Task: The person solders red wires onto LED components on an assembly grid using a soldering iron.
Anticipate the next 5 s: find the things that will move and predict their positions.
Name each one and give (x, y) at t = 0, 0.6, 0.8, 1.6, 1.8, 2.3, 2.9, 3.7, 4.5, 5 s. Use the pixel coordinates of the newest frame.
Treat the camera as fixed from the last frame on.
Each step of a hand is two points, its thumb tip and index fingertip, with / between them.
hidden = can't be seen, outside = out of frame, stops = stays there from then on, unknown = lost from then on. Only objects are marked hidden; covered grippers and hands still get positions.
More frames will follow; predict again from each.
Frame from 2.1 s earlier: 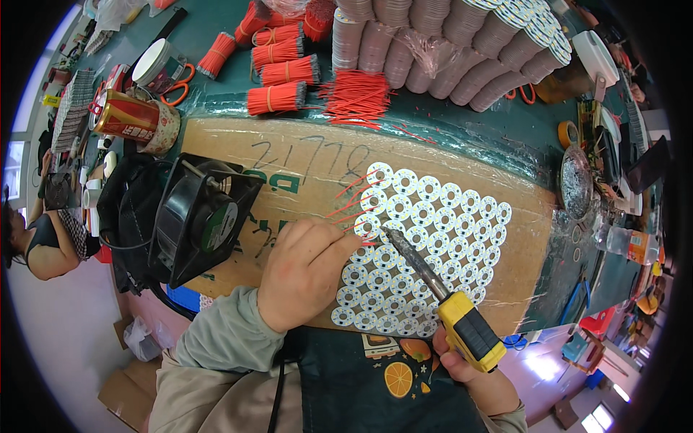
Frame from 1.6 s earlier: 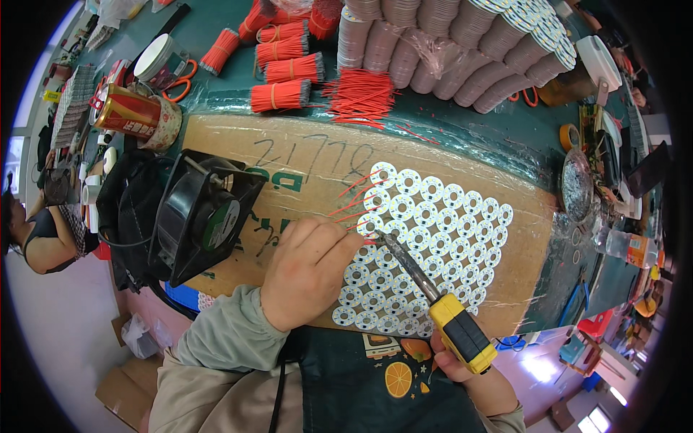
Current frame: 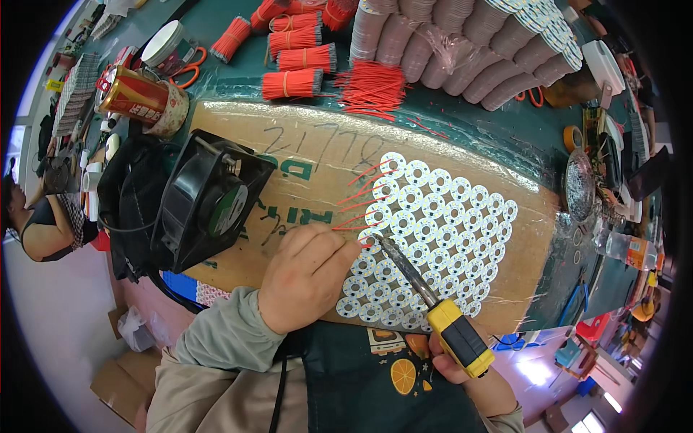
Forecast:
yellow soldering gun: (446, 318) (446, 319) (451, 321) (449, 325) (448, 325) (447, 324) (457, 329) (442, 330) (448, 330) (446, 337)
red wire: (366, 246) (366, 245) (365, 244) (370, 252) (369, 252) (370, 251) (365, 258) (361, 258) (361, 258) (359, 269)
right hand: (422, 366)/(425, 330) (420, 368)/(425, 334) (425, 370)/(431, 335) (427, 372)/(428, 338) (425, 372)/(428, 339) (424, 370)/(429, 341) (426, 379)/(435, 355) (422, 374)/(424, 347) (428, 372)/(428, 347) (426, 379)/(429, 350)

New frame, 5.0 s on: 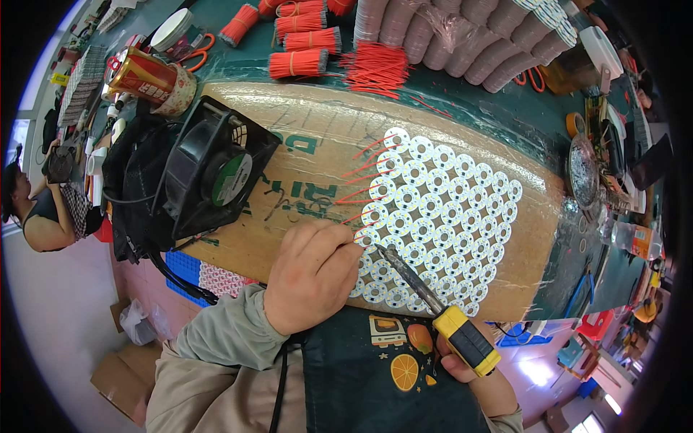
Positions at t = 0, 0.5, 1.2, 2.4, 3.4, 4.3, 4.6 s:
yellow soldering gun: (452, 323) (447, 322) (525, 295) (540, 276) stops
red wire: (363, 248) hidden hidden (375, 268) stops
small bunch of red wires: hidden hidden hidden hidden (372, 67) (382, 79) (385, 90)
right hand: (431, 366)/(435, 337) (428, 363)/(434, 337) (501, 338)/(496, 289) (527, 316)/(511, 275) stops

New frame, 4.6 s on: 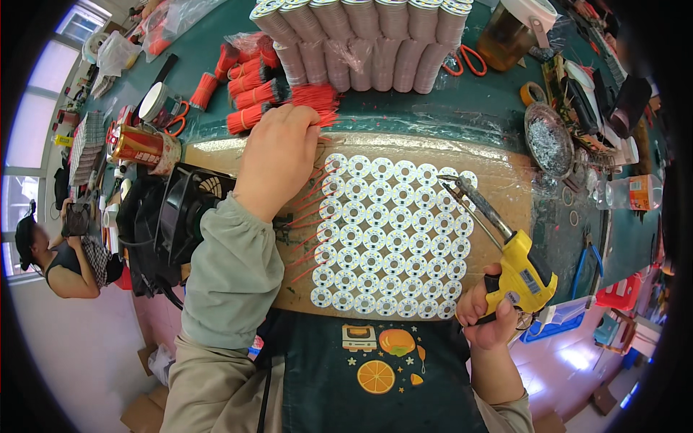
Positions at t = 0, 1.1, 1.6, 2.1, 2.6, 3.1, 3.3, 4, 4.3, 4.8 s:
yellow soldering gun: (516, 255) (450, 249) (460, 283) (428, 325) (420, 328) (416, 324) (417, 323) (472, 272) (476, 246) (385, 250)
small bunch of red wires: (319, 123) (411, 291) (340, 286) (325, 286) (327, 285) (327, 284) (327, 284) (310, 288) (289, 266) hidden
left hand: (316, 127)/(311, 120) (402, 295)/(404, 297) (326, 288)/(334, 281) (307, 288)/(312, 281) (307, 293)/(313, 279) (309, 297)/(313, 277) (308, 293)/(314, 278) (296, 289)/(299, 284) (284, 272)/(284, 262) (365, 316)/(372, 310)
right hand: (508, 303)/(487, 264) (413, 309)/(420, 291) (419, 335)/(426, 318) (416, 367)/(418, 346) (408, 366)/(409, 334) (406, 362)/(410, 334) (406, 360)/(411, 334) (453, 315)/(454, 289) (461, 291)/(453, 271) (374, 316)/(394, 251)

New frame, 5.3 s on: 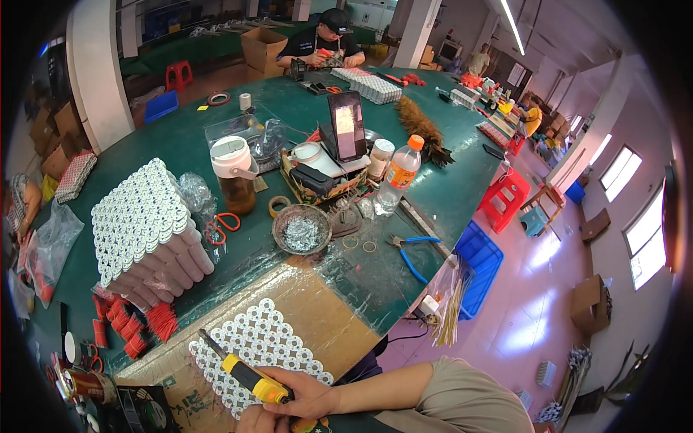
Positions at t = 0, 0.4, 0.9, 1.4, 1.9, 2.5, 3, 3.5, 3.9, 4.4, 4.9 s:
yellow soldering gun: (240, 371) (239, 371) (240, 372) (257, 372) (306, 332) (319, 319) (320, 319) (322, 318) (324, 317) (327, 312) (327, 310)
small bunch of red wires: hidden hidden hidden (251, 410) (214, 390) (206, 379) (209, 378) (207, 379) (203, 377) (201, 372) (197, 369)
left hand: (283, 419)/(281, 411) (284, 418)/(281, 412) (286, 419)/(282, 412) (243, 416)/(244, 411) (208, 396)/(207, 394) (203, 385)/(202, 384) (206, 386)/(203, 385) (204, 385)/(201, 385) (203, 385)/(199, 382) (200, 380)/(197, 377) (200, 375)/(195, 374)
right hand: (267, 407)/(253, 369) (266, 406)/(253, 369) (266, 408)/(252, 370) (281, 406)/(265, 371) (320, 363)/(317, 360) (331, 347)/(324, 345) (332, 346)/(326, 346) (334, 347)/(318, 337) (335, 347)/(321, 335) (338, 344)/(322, 329) (337, 343)/(322, 328)

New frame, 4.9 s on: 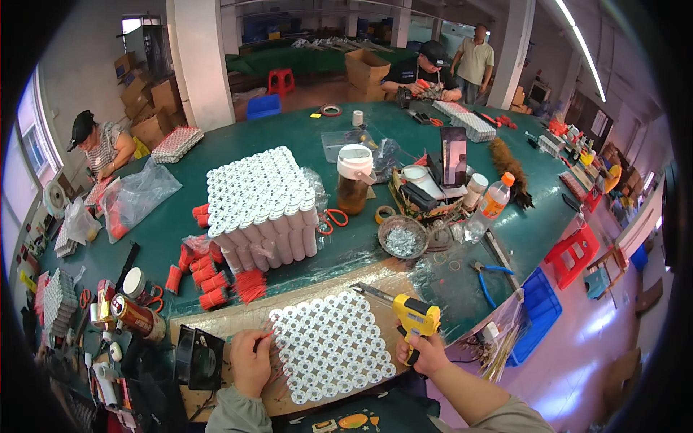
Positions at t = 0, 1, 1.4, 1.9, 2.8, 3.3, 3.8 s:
yellow soldering gun: (408, 310) (411, 310) (411, 309) (413, 311) (426, 310) stops
small bunch of red wires: (267, 334) (271, 333) (272, 332) (270, 334) (283, 341) (281, 337) (277, 337)
right hand: (409, 339)/(397, 326) (412, 340)/(399, 325) (413, 340)/(400, 324) (415, 341)/(400, 325) (430, 334)/(415, 319) (432, 332)/(417, 317) (429, 337)/(414, 321)

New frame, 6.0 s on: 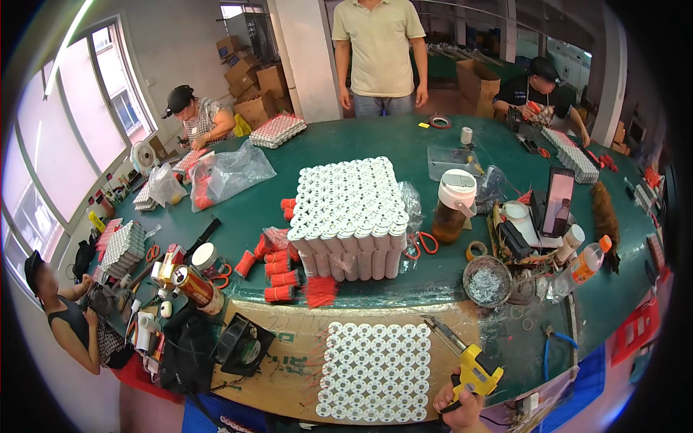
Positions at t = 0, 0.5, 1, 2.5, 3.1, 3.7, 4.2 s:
right hand: (459, 391)/(455, 369) (459, 390)/(454, 370) (459, 389)/(451, 388) stops

